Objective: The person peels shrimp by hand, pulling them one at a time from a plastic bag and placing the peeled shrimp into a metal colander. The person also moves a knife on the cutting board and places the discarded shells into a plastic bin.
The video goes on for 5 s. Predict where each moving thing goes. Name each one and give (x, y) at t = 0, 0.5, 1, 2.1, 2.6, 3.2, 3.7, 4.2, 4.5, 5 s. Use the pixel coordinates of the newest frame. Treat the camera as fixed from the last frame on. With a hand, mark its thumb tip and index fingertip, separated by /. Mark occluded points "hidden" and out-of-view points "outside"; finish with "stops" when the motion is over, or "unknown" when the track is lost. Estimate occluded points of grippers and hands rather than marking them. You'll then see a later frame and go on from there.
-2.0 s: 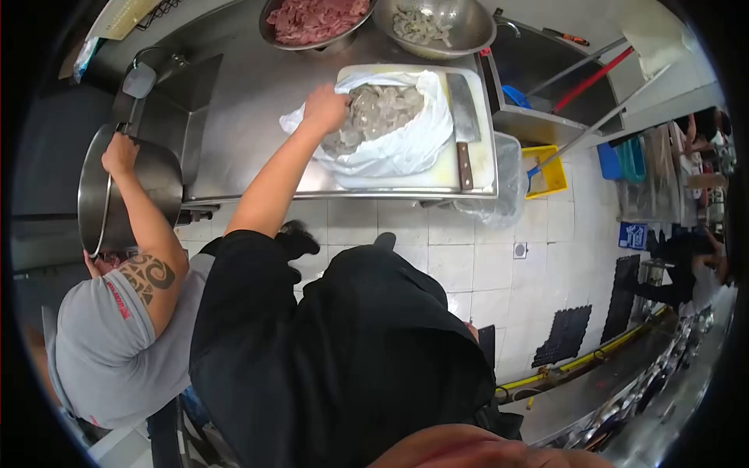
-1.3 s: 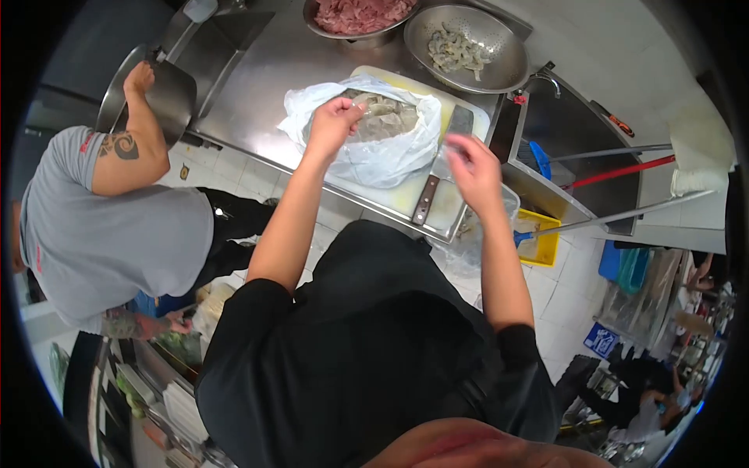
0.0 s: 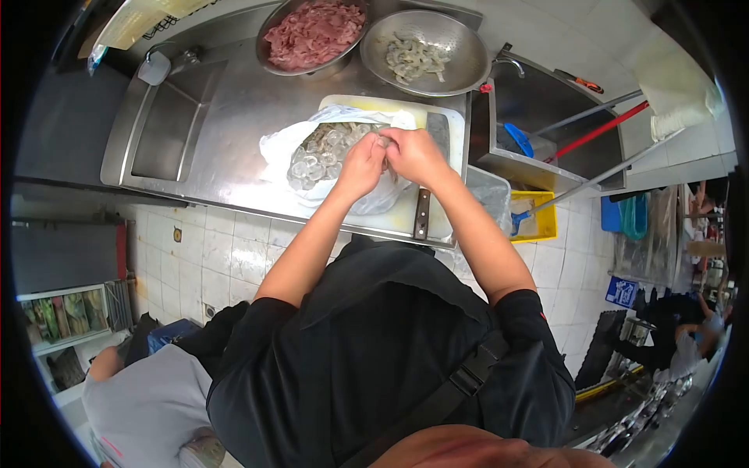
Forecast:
raw shrimp: (384, 140) (381, 147) (387, 138) (400, 135) (420, 130) (494, 175) (507, 166) hidden hidden hidden
left hand: (381, 144)/(385, 149) (374, 140)/(372, 150) (378, 137)/(386, 144) (385, 129)/(396, 133) (406, 128)/(418, 134) (434, 138)/(438, 151) (477, 159)/(471, 162) (345, 157)/(345, 152) (299, 177)/(299, 173) (326, 161)/(319, 140)
right hand: (391, 147)/(384, 137) (393, 139)/(385, 133) (400, 141)/(390, 132) (415, 132)/(410, 134) (425, 140)/(431, 132) (492, 170)/(494, 163) (510, 172)/(510, 170) (406, 115)/(399, 109) (319, 137)/(319, 126) (354, 166)/(350, 151)

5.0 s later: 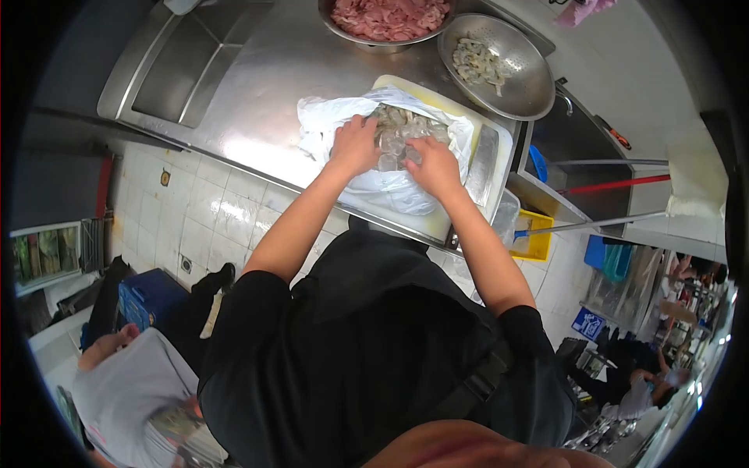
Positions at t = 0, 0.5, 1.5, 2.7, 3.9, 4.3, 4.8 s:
left hand: (377, 148)/(375, 123) (390, 154)/(391, 132) (517, 153)/(516, 134) (381, 147)/(372, 154) (447, 138)/(448, 147) (435, 140)/(438, 145) (449, 151)/(451, 159)
right hand: (411, 163)/(410, 147) (406, 156)/(406, 140) (517, 129)/(504, 114) (408, 155)/(404, 139) (462, 143)/(452, 127) (447, 140)/(437, 129) (458, 132)/(451, 134)

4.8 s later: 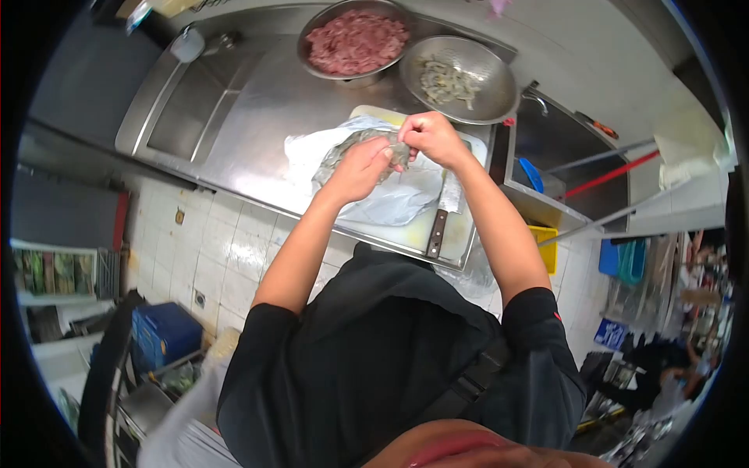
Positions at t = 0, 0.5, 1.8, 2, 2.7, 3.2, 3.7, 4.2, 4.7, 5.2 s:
raw shrimp: (398, 150) (421, 139) (547, 231) (528, 217) hidden hidden hidden hidden hidden hidden
raw shrimp: hidden hidden hidden hidden hidden hidden (406, 142) (421, 143) (424, 149) (460, 166)
left hand: (391, 150)/(398, 159) (411, 140)/(415, 151) (523, 222)/(512, 219) (504, 228)/(500, 207) (352, 157)/(347, 153) (351, 152)/(347, 145) (385, 148)/(400, 132) (417, 148)/(419, 157) (418, 158)/(426, 162) (459, 166)/(458, 177)
right hand: (405, 136)/(400, 140) (427, 147)/(424, 143) (549, 230)/(545, 231) (531, 215)/(526, 210) (378, 153)/(374, 150) (391, 169)/(391, 164) (414, 139)/(418, 138) (429, 149)/(429, 134) (431, 161)/(423, 155) (466, 181)/(461, 183)

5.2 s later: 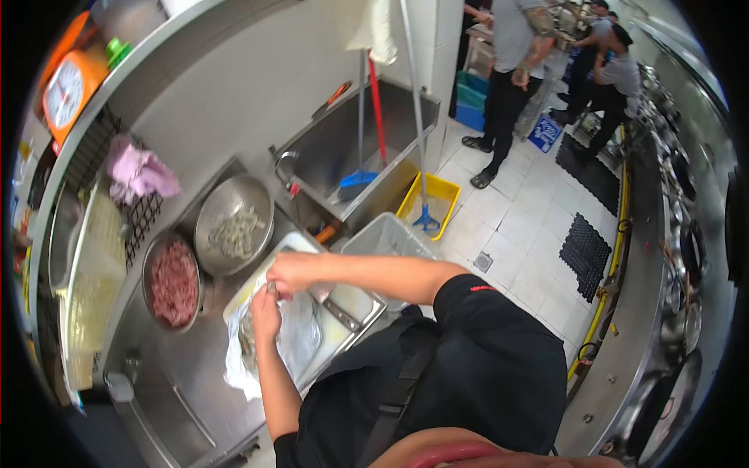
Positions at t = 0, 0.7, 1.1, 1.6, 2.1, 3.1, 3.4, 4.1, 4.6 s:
raw shrimp: (273, 287) (274, 269) (285, 263) (291, 245) (316, 229) (349, 200) (365, 203) hidden hidden
left hand: (273, 288)/(284, 289) (274, 278)/(278, 270) (283, 273)/(294, 268) (289, 252)/(299, 254) (310, 238)/(318, 242) (338, 213)/(349, 220) (376, 248)/(368, 231) (256, 376)/(255, 375) (242, 357)/(232, 343)
right hand: (283, 290)/(285, 292) (281, 263)/(274, 266) (291, 250)/(285, 255) (296, 246)/(297, 240) (321, 229)/(324, 237) (361, 196)/(355, 197) (369, 197)/(366, 195) (258, 345)/(257, 340) (249, 348)/(246, 339)

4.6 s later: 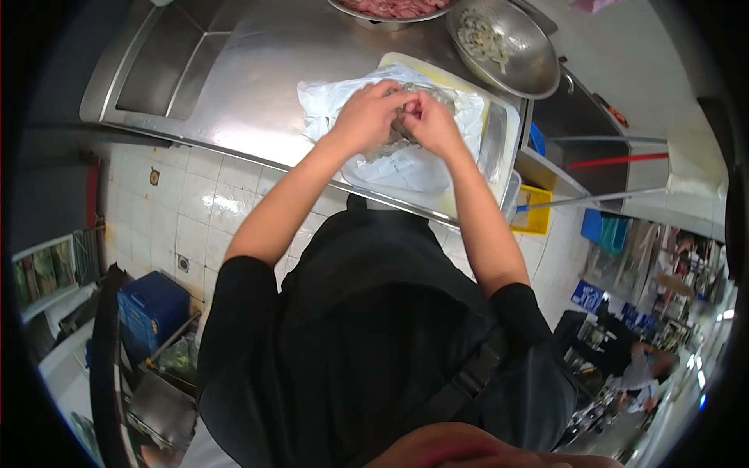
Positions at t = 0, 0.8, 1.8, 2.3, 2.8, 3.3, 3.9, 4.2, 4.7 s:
raw shrimp: (400, 113) (393, 108) (437, 114) (503, 141) (525, 175) (569, 182) (573, 190) (560, 208) hidden
left hand: (392, 115)/(413, 98) (378, 101)/(375, 100) (426, 107)/(431, 108) (502, 151)/(492, 154) (527, 186)/(528, 188) (561, 179)/(557, 191) (568, 190)/(564, 199) (554, 205)/(549, 200) (408, 119)/(406, 113)
right hand: (404, 117)/(412, 109) (402, 118)/(411, 109) (435, 124)/(431, 109) (494, 135)/(486, 129) (535, 169)/(528, 163) (571, 191)/(570, 183) (574, 199)/(572, 187) (562, 212)/(558, 213) (529, 117)/(518, 110)

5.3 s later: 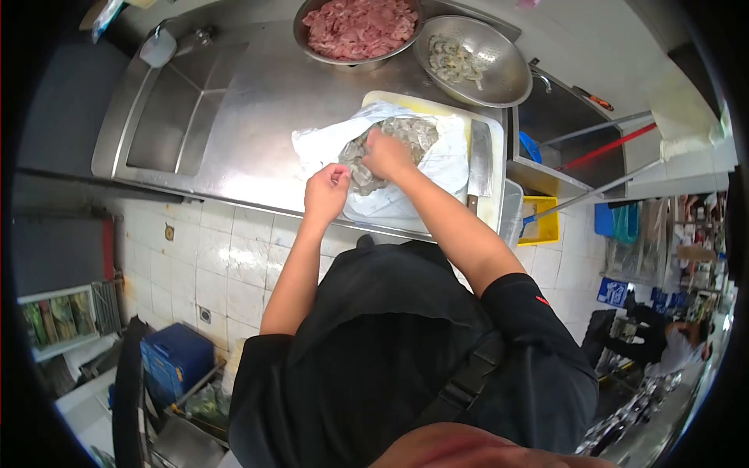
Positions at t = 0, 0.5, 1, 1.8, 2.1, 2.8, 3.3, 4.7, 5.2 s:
raw shrimp: hidden (391, 154) (442, 158) (506, 157) (510, 160) (512, 156) (525, 175) (548, 113) hidden
left hand: (346, 175)/(347, 174) (400, 170)/(394, 152) (440, 153)/(444, 172) (509, 155)/(504, 170) (513, 155)/(506, 171) (509, 149)/(505, 165) (533, 171)/(520, 181) (528, 211)/(523, 196) (406, 200)/(402, 196)
right hand: (370, 157)/(374, 145) (391, 139)/(400, 140) (458, 157)/(457, 152) (514, 164)/(505, 159) (511, 166)/(506, 164) (517, 165)/(508, 153) (524, 166)/(519, 166) (558, 131)/(551, 123) (381, 139)/(377, 133)

